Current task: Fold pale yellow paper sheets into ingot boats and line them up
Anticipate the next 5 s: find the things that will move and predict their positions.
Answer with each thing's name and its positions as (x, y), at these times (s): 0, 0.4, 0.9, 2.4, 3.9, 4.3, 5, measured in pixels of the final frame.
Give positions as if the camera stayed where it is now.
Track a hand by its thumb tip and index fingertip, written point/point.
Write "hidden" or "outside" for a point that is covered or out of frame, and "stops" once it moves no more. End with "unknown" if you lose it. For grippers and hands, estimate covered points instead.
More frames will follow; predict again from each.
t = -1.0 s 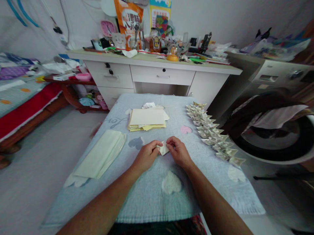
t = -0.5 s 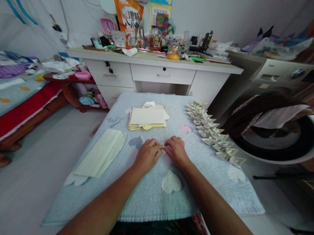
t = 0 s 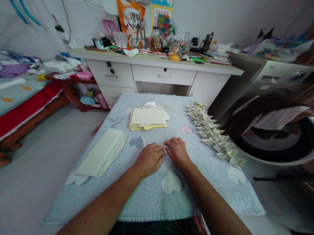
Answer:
left hand: (164, 158)/(165, 157) (163, 156)/(164, 156) (163, 157)/(165, 156) (161, 153)/(163, 154) (160, 147)/(157, 148) (160, 147)/(157, 148) (155, 143)/(158, 143)
right hand: (166, 149)/(164, 145) (162, 144)/(166, 143) (168, 142)/(167, 143) (167, 151)/(166, 155) (166, 146)/(168, 148) stops

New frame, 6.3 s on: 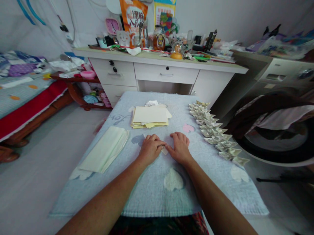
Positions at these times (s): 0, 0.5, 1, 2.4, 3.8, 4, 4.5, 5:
left hand: (163, 146)/(167, 144) (162, 146)/(166, 143) (161, 146)/(166, 144) (164, 143)/(162, 146) (163, 151)/(165, 152) (163, 152)/(164, 152) (163, 150)/(162, 152) (161, 147)/(160, 150)
right hand: (166, 144)/(170, 136) (164, 144)/(170, 131) (172, 147)/(173, 130) (169, 140)/(168, 147) (171, 151)/(166, 150) (171, 151)/(168, 150) (170, 150)/(169, 150) (168, 146)/(169, 148)

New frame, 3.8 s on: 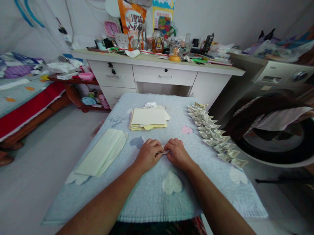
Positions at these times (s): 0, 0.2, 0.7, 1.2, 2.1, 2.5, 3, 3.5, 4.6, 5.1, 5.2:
left hand: (162, 153)/(164, 154) (161, 155)/(163, 155) (161, 152)/(160, 155) (159, 149)/(159, 153) (159, 150)/(157, 152) (157, 150)/(157, 150) (162, 148)/(166, 148) stops
right hand: (170, 153)/(165, 152) (170, 153)/(166, 152) (169, 152)/(168, 152) (167, 149)/(168, 151) (166, 147)/(169, 149) (165, 148)/(169, 149) (169, 145)/(169, 149) (169, 148)/(169, 150) (167, 149)/(168, 139) (171, 148)/(167, 139) (171, 148)/(167, 139)

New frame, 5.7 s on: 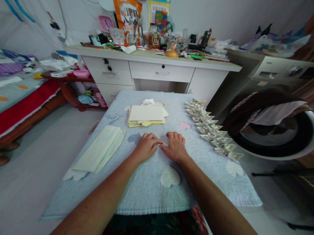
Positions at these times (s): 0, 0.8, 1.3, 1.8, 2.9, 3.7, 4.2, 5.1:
left hand: (159, 145)/(163, 143) (157, 146)/(161, 140) (160, 148)/(160, 143) (160, 144)/(160, 144) (160, 143)/(161, 138) stops
right hand: (160, 145)/(167, 136) (169, 144)/(167, 136) (163, 147)/(164, 142) (162, 143)/(163, 144) (162, 144)/(165, 144) (165, 142)/(166, 139) (166, 145)/(159, 140) (160, 143)/(161, 144)

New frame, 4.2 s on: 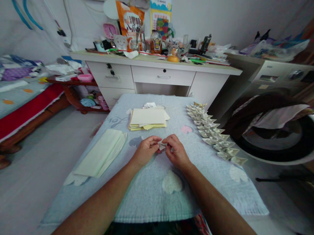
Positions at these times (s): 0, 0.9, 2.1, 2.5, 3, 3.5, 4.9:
left hand: (162, 146)/(162, 141) (164, 151)/(161, 141) (166, 151)/(161, 152) (166, 151)/(163, 152) (160, 145)/(160, 145) (160, 150)/(163, 144) (162, 151)/(161, 154)
right hand: (168, 149)/(161, 144) (162, 146)/(163, 148) (162, 146)/(164, 150) (164, 145)/(165, 148) (168, 151)/(164, 144) (165, 151)/(163, 145) (165, 154)/(163, 151)

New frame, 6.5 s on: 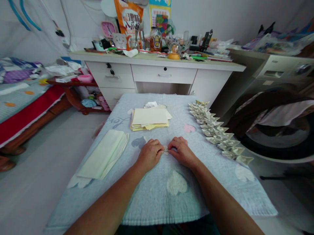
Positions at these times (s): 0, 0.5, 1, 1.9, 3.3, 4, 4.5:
left hand: (163, 151)/(164, 153) (164, 151)/(163, 153) (163, 150)/(162, 153) (162, 148)/(161, 151) (156, 150)/(161, 149) (163, 149)/(161, 151) (164, 148)/(161, 151)

